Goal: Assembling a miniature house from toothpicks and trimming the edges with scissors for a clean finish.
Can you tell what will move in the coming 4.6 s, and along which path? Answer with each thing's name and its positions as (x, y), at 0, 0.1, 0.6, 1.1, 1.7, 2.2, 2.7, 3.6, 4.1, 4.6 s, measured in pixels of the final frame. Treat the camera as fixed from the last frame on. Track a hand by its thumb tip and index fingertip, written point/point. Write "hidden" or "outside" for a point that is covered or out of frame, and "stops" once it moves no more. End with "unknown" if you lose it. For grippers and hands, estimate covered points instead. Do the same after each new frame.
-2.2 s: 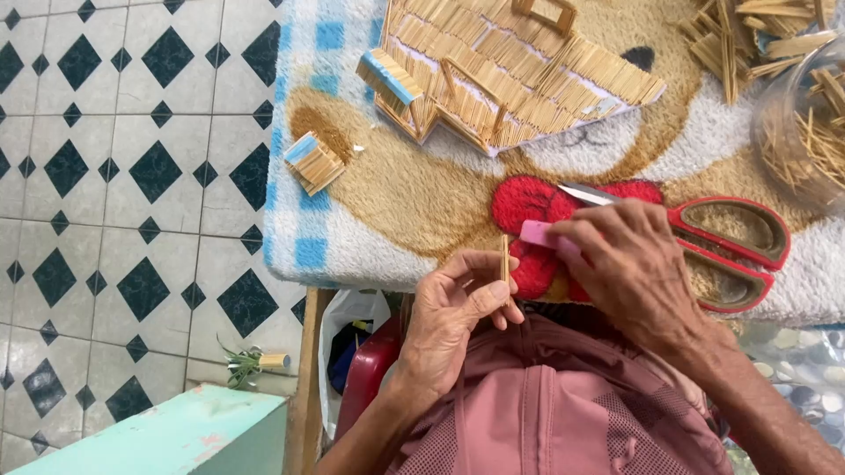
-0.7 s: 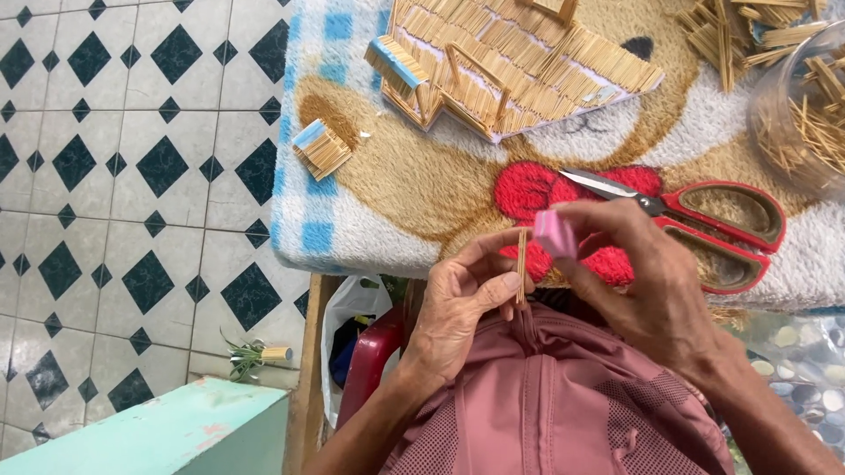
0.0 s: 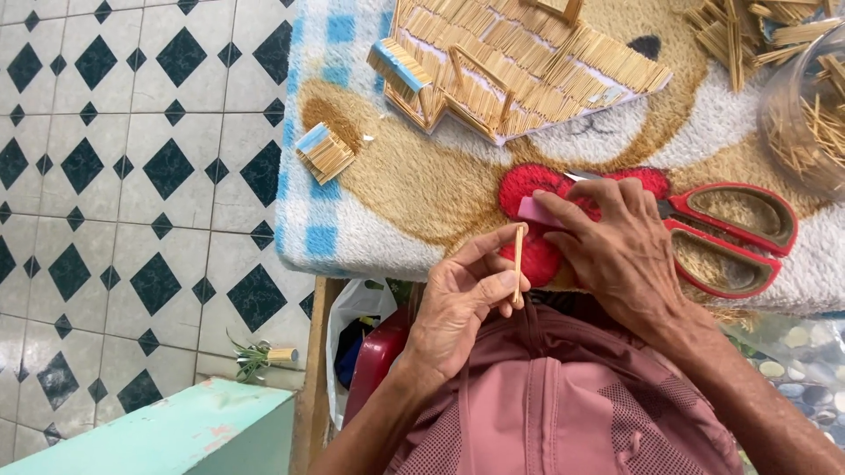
pink rectangular block: (547, 212) (550, 214) (548, 210) (548, 210) (548, 210) (546, 212) (489, 248) (510, 258) (547, 215) (555, 216)
thin strip of toothpicks: (518, 265) (520, 263) (526, 257) (526, 272) (526, 262) (516, 264) (498, 239) (496, 249) (494, 255) (497, 267)
left hand: (517, 277)/(522, 229) (520, 277)/(520, 226) (527, 284)/(526, 238) (524, 279)/(532, 245) (527, 292)/(528, 241) (517, 280)/(519, 232) (507, 267)/(499, 220) (516, 284)/(514, 238) (504, 272)/(493, 251) (515, 279)/(510, 264)
right hand: (548, 238)/(538, 195) (552, 233)/(550, 190) (540, 261)/(539, 261) (547, 264)/(544, 262) (607, 214)/(601, 212) (548, 223)/(545, 202) (514, 269)/(488, 245) (536, 270)/(504, 259) (548, 233)/(538, 206) (528, 271)/(525, 260)

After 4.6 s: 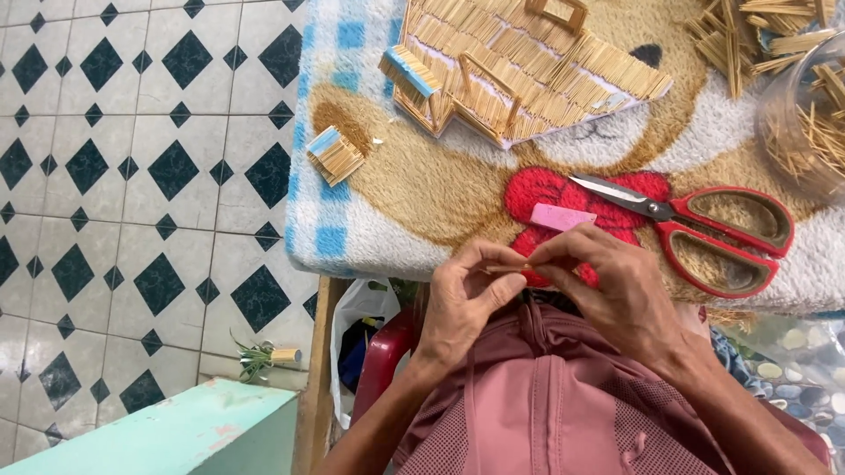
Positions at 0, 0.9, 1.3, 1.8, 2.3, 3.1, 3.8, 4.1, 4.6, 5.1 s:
pink rectangular block: (562, 219) (562, 213) (513, 260) (522, 241) (541, 214) stops
thin strip of toothpicks: (507, 268) (513, 259) (507, 253) (504, 268) (496, 245) (497, 240) (505, 240) (512, 252) (521, 254) (524, 257)
left hand: (525, 280)/(519, 265) (516, 275)/(518, 254) (509, 272)/(507, 232) (515, 273)/(510, 237) (499, 258)/(496, 230) (499, 255)/(501, 229) (508, 262)/(506, 240) (509, 264)/(511, 244) (517, 274)/(519, 264) (518, 269)/(519, 266)
right hand: (537, 272)/(534, 262) (573, 226)/(583, 201) (525, 277)/(517, 251) (544, 262)/(533, 243) (551, 198)/(555, 177) (544, 121)/(525, 102) (532, 227)/(522, 202) (527, 244)/(525, 238) (548, 249)/(547, 238) (534, 263)/(535, 259)

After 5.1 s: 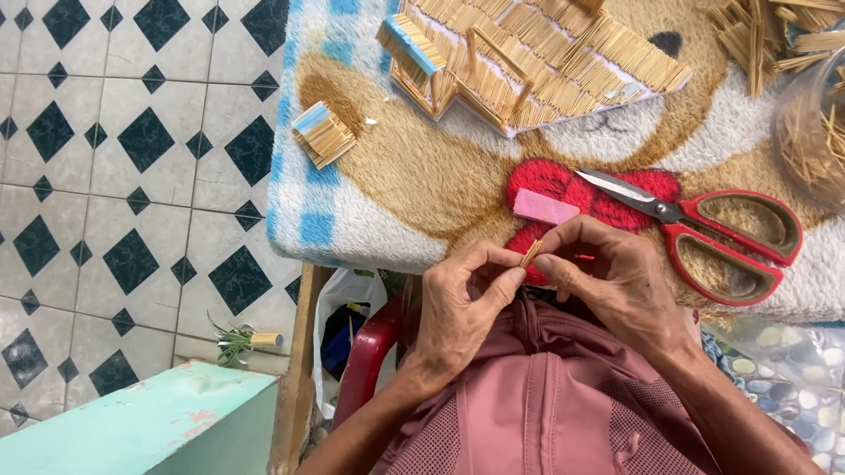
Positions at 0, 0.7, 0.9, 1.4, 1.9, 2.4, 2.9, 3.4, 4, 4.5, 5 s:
thin strip of toothpicks: (528, 256) (543, 260) (539, 260) (531, 255) (508, 255) (502, 254) (505, 250) (531, 261) (539, 263) (539, 269) (541, 261)
left hand: (523, 270)/(523, 267) (531, 276)/(527, 271) (533, 281)/(537, 266) (526, 271)/(526, 268) (514, 263)/(513, 256) (515, 263)/(511, 251) (518, 269)/(518, 252) (535, 282)/(538, 261) (542, 282)/(543, 264) (537, 287)/(543, 282) (541, 279)/(545, 263)
right hand: (538, 263)/(539, 258) (547, 264)/(548, 265) (563, 249)/(561, 250) (559, 236)/(548, 229) (553, 262)/(549, 254) (549, 265)/(544, 256) (548, 256)/(542, 252) (542, 256)/(536, 253) (564, 253)/(555, 250) (615, 210)/(607, 207) (553, 258)/(553, 259)

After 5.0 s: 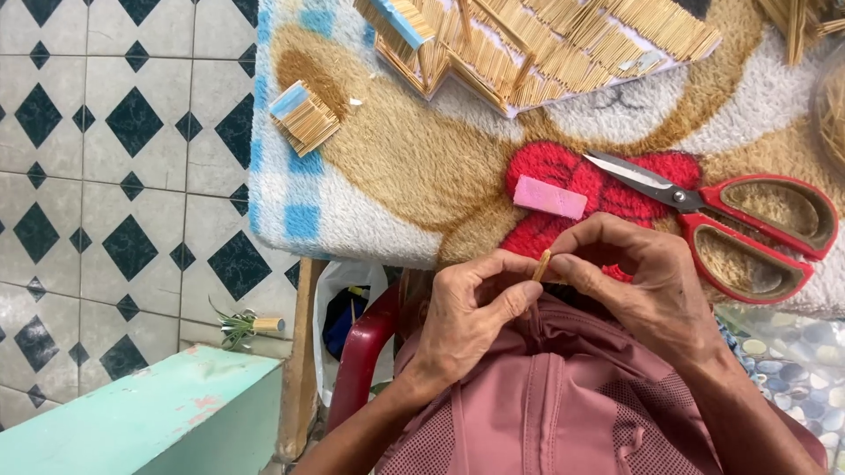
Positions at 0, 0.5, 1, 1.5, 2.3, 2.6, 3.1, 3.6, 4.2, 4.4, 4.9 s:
thin strip of toothpicks: (541, 267) (539, 263) (526, 269) (530, 271) (537, 267) (532, 264) (527, 273) (518, 265) (533, 265) (536, 270) (527, 282)
left hand: (541, 289)/(546, 269) (537, 285)/(546, 266) (528, 276)/(544, 242) (531, 287)/(540, 235) (542, 289)/(543, 252) (535, 288)/(537, 246) (526, 288)/(529, 249) (523, 282)/(517, 246) (528, 283)/(535, 255) (529, 293)/(533, 268) (535, 303)/(521, 266)
right hand: (554, 264)/(555, 264) (600, 236)/(601, 232) (632, 213)/(632, 211) (546, 266)/(544, 258) (551, 265)/(548, 270) (558, 262)/(559, 269) (563, 282)/(561, 287) (571, 255)/(566, 275) (548, 268)/(538, 266) (551, 281)/(545, 275) (565, 265)/(561, 273)

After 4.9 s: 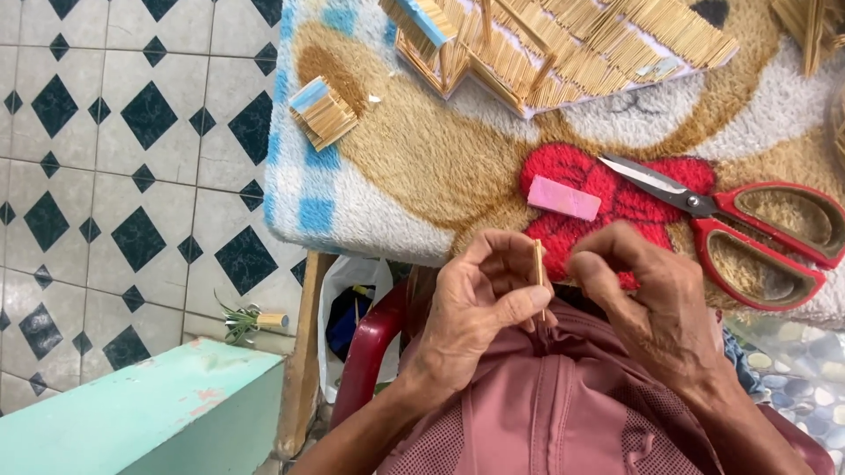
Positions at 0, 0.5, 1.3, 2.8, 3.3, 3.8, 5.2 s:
thin strip of toothpicks: (540, 278) (542, 266) (543, 255) (591, 133) stops
left hand: (551, 296)/(537, 260) (549, 287)/(541, 257) (550, 268)/(548, 256) (454, 112)/(457, 97) (459, 111)/(465, 100) (455, 124)/(465, 96) (403, 124)/(393, 99)
right hand: (580, 261)/(575, 269) (557, 267)/(557, 263) (638, 247)/(632, 236) (562, 83)/(560, 62) outside outside (836, 203)/outside

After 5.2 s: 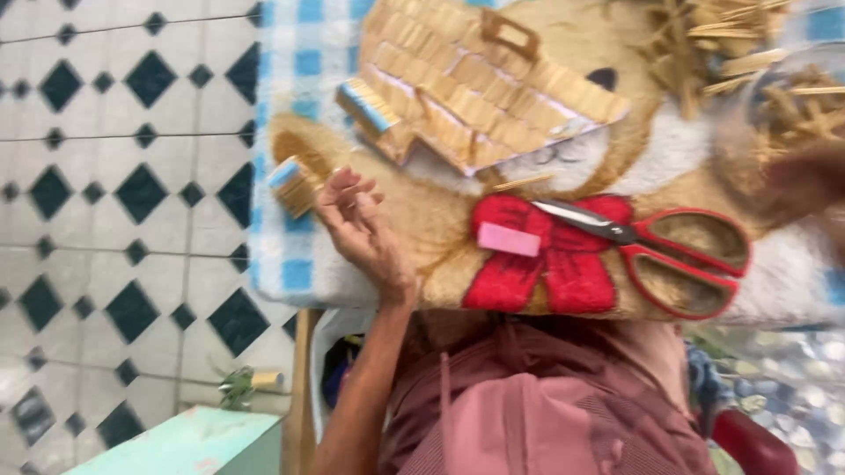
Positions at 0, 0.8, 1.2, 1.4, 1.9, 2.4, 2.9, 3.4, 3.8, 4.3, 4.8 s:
red-handled scissors: (644, 243) (687, 182) (646, 145) (645, 143) (639, 142) (620, 157) (654, 159) (681, 178) (666, 164) (665, 153) (652, 175)
large toothpick house base with frames: (469, 90) (469, 90) (469, 90) (469, 90) (462, 80) (464, 79) (480, 90) (489, 90) (488, 98) stops
left hand: (357, 194)/(348, 175) (296, 50)/(324, 31) (303, 55)/(330, 31) (305, 54)/(331, 31) (307, 52)/(332, 29) (311, 51)/(332, 30) (357, 64)/(360, 51) (381, 52)/(376, 35) (382, 49)/(379, 45) stops
right hand: (720, 221)/(725, 197) (679, 222)/(701, 161) (621, 189)/(661, 125) (623, 182)/(658, 120) (622, 174)/(651, 118) (602, 189)/(639, 145) (638, 196)/(667, 146) (655, 222)/(700, 158) (659, 191)/(674, 147) (654, 183)/(672, 141) (639, 201)/(662, 161)

